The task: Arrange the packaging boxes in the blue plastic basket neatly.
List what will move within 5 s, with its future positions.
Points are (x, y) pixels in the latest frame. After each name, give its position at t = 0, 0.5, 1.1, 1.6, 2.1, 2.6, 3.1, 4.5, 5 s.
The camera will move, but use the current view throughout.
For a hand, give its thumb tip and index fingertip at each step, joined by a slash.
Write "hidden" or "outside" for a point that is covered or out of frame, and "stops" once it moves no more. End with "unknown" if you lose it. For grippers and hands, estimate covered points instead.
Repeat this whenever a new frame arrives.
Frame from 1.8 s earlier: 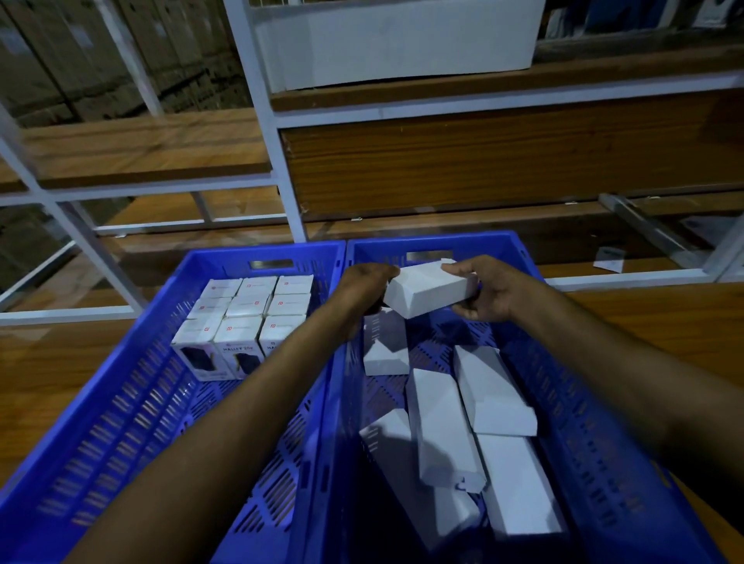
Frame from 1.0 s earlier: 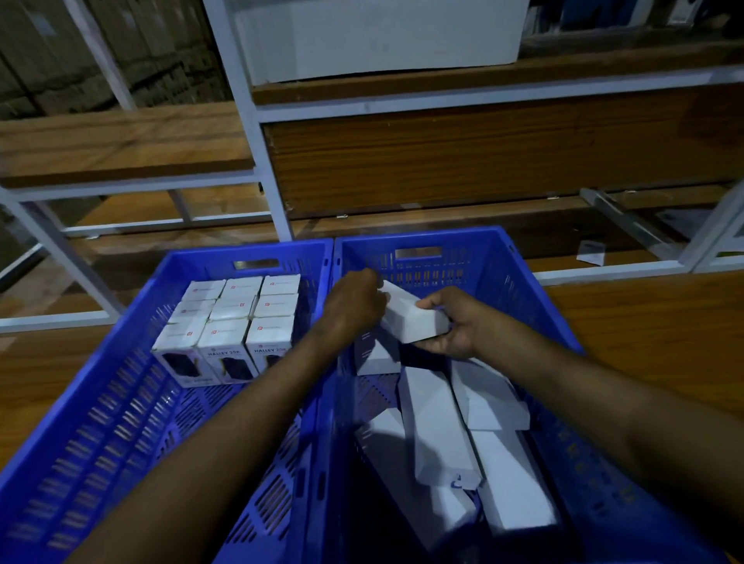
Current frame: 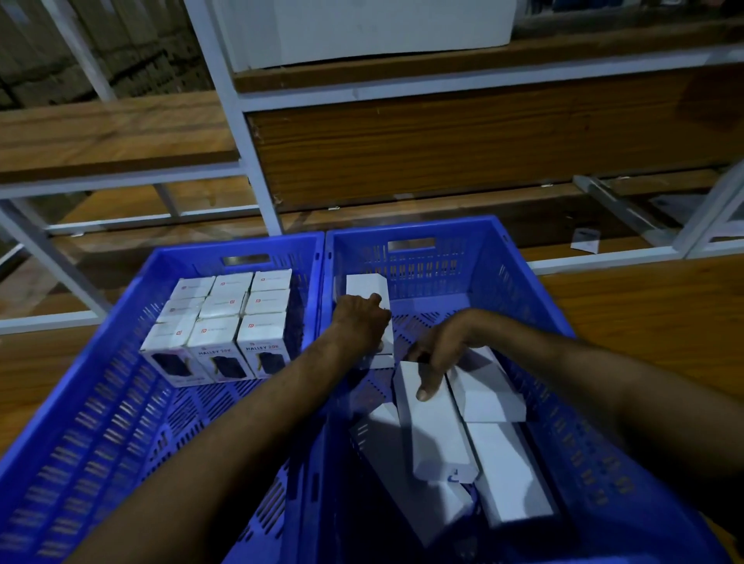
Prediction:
plain white cardboard box: (436, 421) (449, 443) (453, 395) (456, 338) (455, 336) (443, 340) (438, 314) (427, 319) (413, 322)
left hand: (382, 340)/(381, 311) (386, 350)/(383, 313) (427, 326)/(417, 352) (432, 308)/(434, 351) (440, 301)/(451, 332) (444, 329)/(418, 314) (378, 270)/(406, 309) (426, 347)/(421, 343) (432, 378)/(430, 375)
right hand: (418, 394)/(414, 369) (445, 420)/(410, 376) (480, 351)/(444, 335) (489, 322)/(450, 288) (447, 285)/(420, 285) (441, 324)/(421, 310) (457, 329)/(432, 289) (426, 305)/(429, 303) (430, 317)/(427, 319)

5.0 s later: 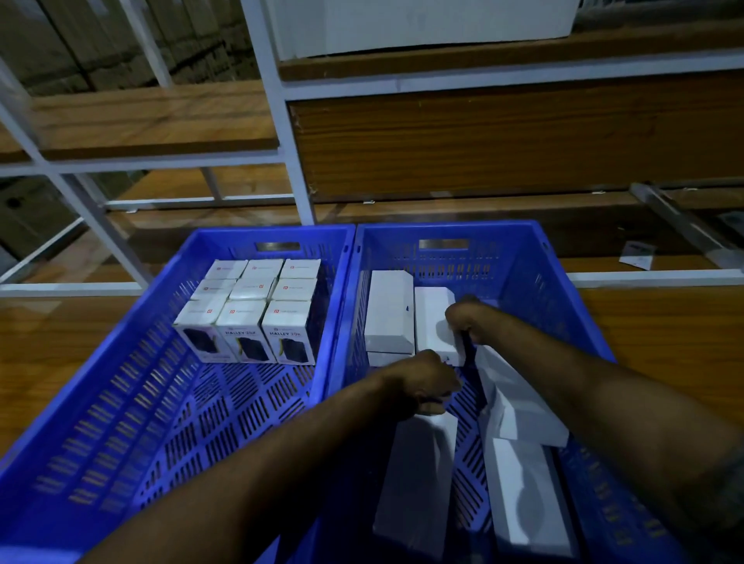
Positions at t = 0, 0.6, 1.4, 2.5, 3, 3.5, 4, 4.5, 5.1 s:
plain white cardboard box: (437, 324) (438, 320) (446, 362) stops
plain white cardboard box: (416, 483) (416, 483) (424, 493) (412, 346) (429, 330) (470, 290) (445, 304) (436, 305) (437, 307)
left hand: (451, 384)/(449, 381) (446, 380)/(454, 357) (423, 447)/(426, 422) (404, 361)/(391, 305) (406, 273)/(381, 268) (456, 333)/(450, 322) (438, 326)/(421, 324) (432, 363)/(421, 313) (479, 387)/(456, 386)
right hand: (456, 321)/(452, 322) (436, 350)/(443, 316) (437, 438)/(443, 432) (447, 314)/(439, 332) (441, 326)/(430, 315) (468, 282)/(460, 289) (438, 312)/(438, 315) (432, 326)/(453, 301) (476, 342)/(497, 338)

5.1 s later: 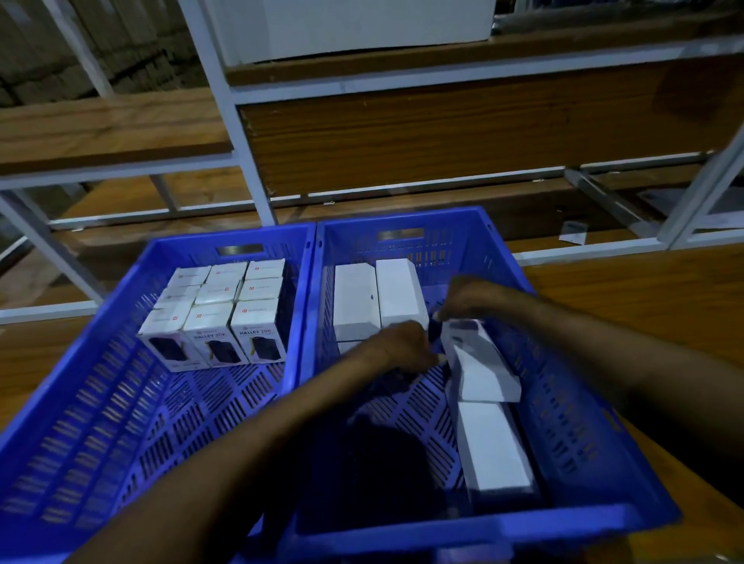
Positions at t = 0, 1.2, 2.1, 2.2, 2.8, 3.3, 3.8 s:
plain white cardboard box: (480, 362) (480, 376) (458, 307) (459, 302) (450, 275) (452, 278) (466, 311)
left hand: (442, 358)/(422, 361) (481, 366)/(458, 353) (457, 348)/(436, 326) (451, 338)/(433, 323) (439, 317)/(435, 310) (433, 330)/(429, 318) (456, 381)/(437, 382)
right hand: (437, 319)/(455, 314) (452, 351)/(467, 358) unknown

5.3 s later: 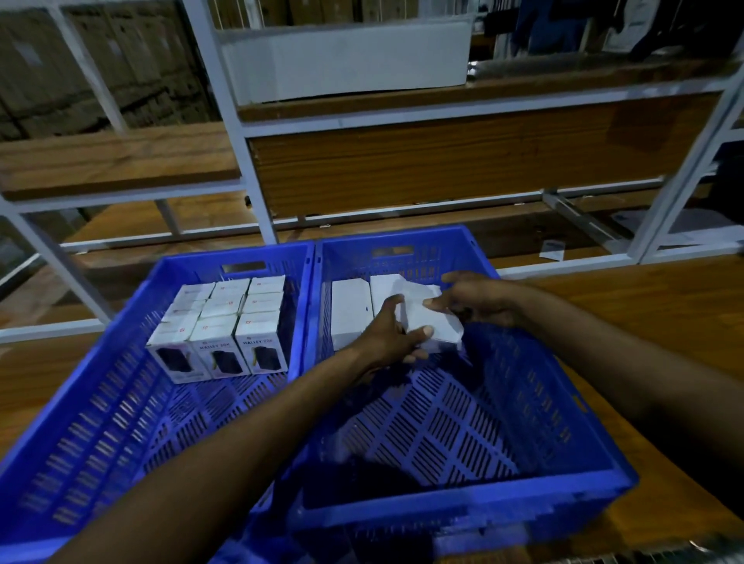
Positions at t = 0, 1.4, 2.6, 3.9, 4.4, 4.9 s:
plain white cardboard box: (428, 314) (432, 297) (428, 303) (423, 304) (426, 314) (426, 314)
left hand: (431, 329)/(403, 295) (432, 326)/(416, 313) (397, 338)/(395, 285) (347, 299)/(336, 294) (292, 403)/(293, 423) (260, 431)/(269, 438)
right hand: (424, 306)/(428, 296) (433, 317)/(432, 303) (445, 332)/(448, 283) (427, 325)/(434, 303) (267, 433)/(305, 402) (261, 447)/(311, 412)

